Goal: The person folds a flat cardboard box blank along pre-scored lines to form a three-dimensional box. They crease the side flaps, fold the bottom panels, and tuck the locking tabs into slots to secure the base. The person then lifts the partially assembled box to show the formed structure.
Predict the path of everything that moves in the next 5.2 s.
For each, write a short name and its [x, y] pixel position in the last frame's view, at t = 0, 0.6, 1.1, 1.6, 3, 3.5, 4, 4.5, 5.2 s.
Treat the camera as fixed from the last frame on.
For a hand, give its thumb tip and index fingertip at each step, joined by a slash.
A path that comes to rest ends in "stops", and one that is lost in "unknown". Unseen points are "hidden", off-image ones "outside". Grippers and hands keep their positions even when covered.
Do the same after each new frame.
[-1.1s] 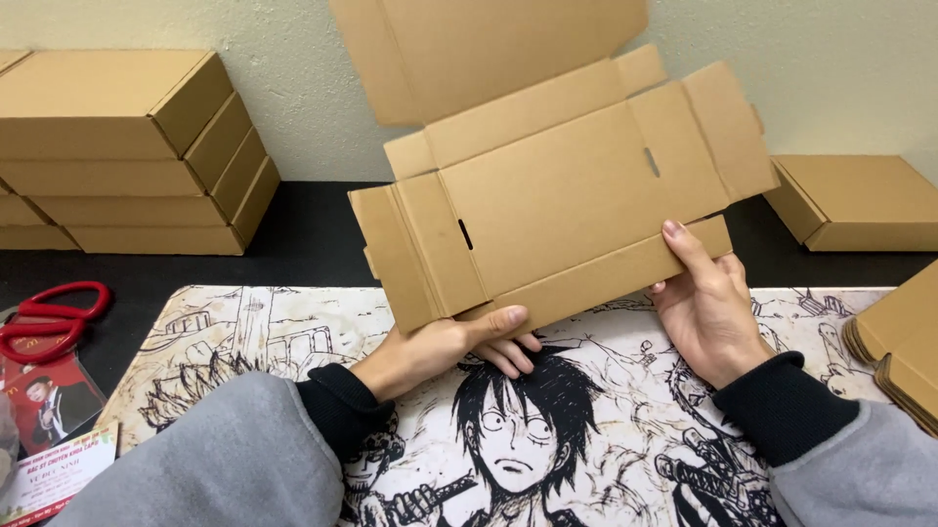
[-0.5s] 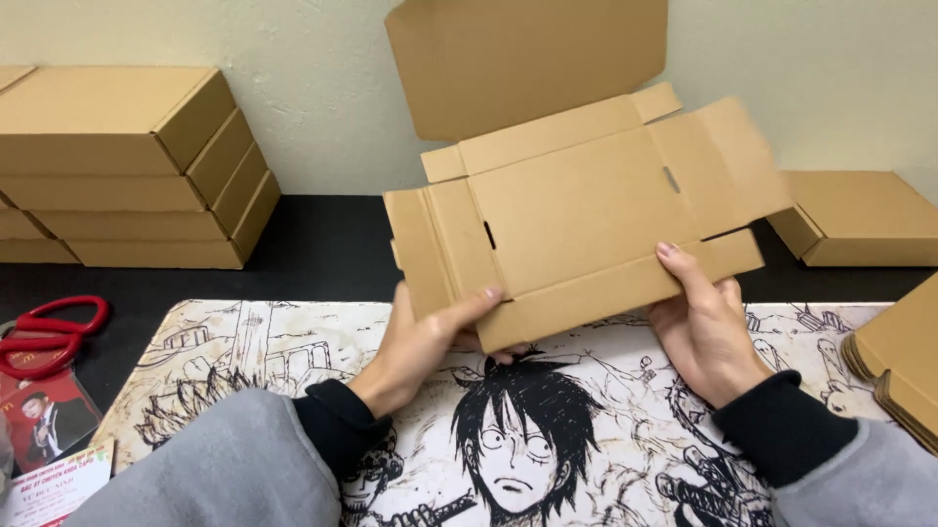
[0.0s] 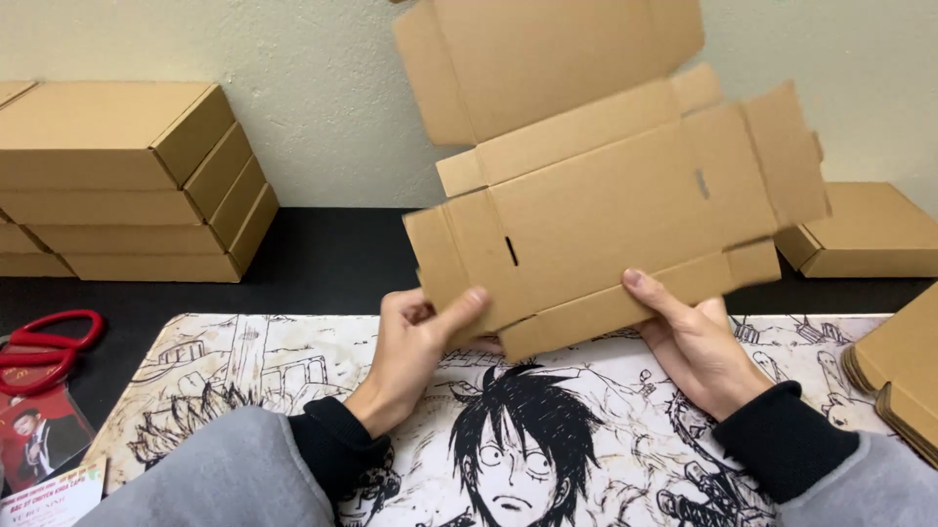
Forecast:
flat brown cardboard box blank: [573, 129] [481, 218] [476, 215] [469, 195] [428, 193] [443, 202] [464, 200] [395, 192] [537, 139]
left hand: [495, 295]/[493, 306] [503, 290]/[480, 299] [529, 299]/[475, 336] [522, 298]/[508, 317] [513, 300]/[472, 286] [496, 298]/[511, 301] [514, 314]/[514, 311] [492, 287]/[488, 284] [495, 297]/[516, 320]
right hand: [634, 288]/[642, 264] [622, 267]/[614, 265] [620, 273]/[616, 256] [590, 295]/[593, 268] [609, 282]/[607, 293] [593, 310]/[583, 302] [581, 324]/[583, 287] [573, 330]/[561, 331] [703, 262]/[682, 247]

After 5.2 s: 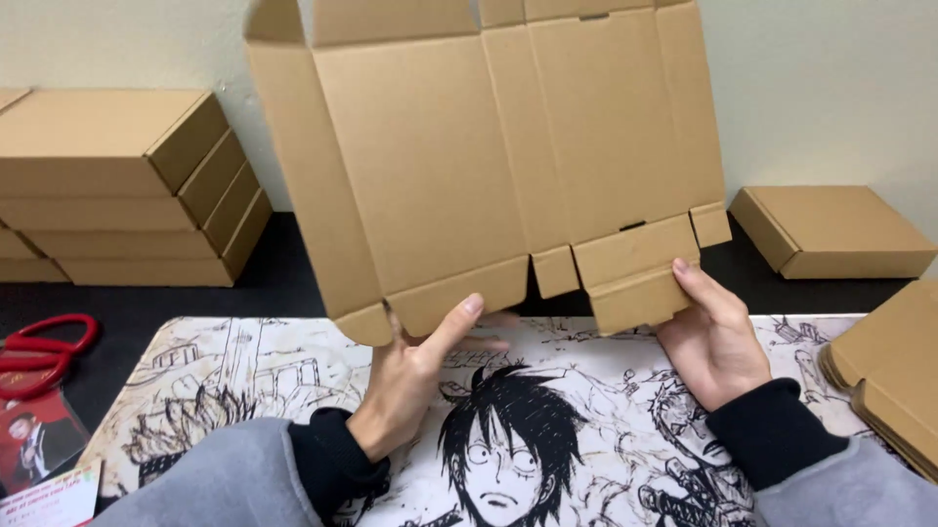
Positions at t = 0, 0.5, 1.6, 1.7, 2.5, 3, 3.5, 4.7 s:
flat brown cardboard box blank: [517, 146] [526, 146] [540, 178] [536, 175] [548, 179] [568, 198] [572, 190] [584, 162]
left hand: [475, 300]/[498, 322] [457, 275]/[450, 290] [474, 296]/[463, 284] [493, 298]/[469, 306] [519, 317]/[507, 310] [519, 333]/[512, 327] [521, 342]/[517, 341] [523, 349]/[522, 323]
right hand: [680, 265]/[660, 250] [653, 268]/[654, 254] [660, 265]/[696, 295] [655, 255]/[658, 258] [619, 275]/[616, 263] [629, 265]/[618, 285] [606, 286]/[595, 296] [586, 312]/[609, 307]

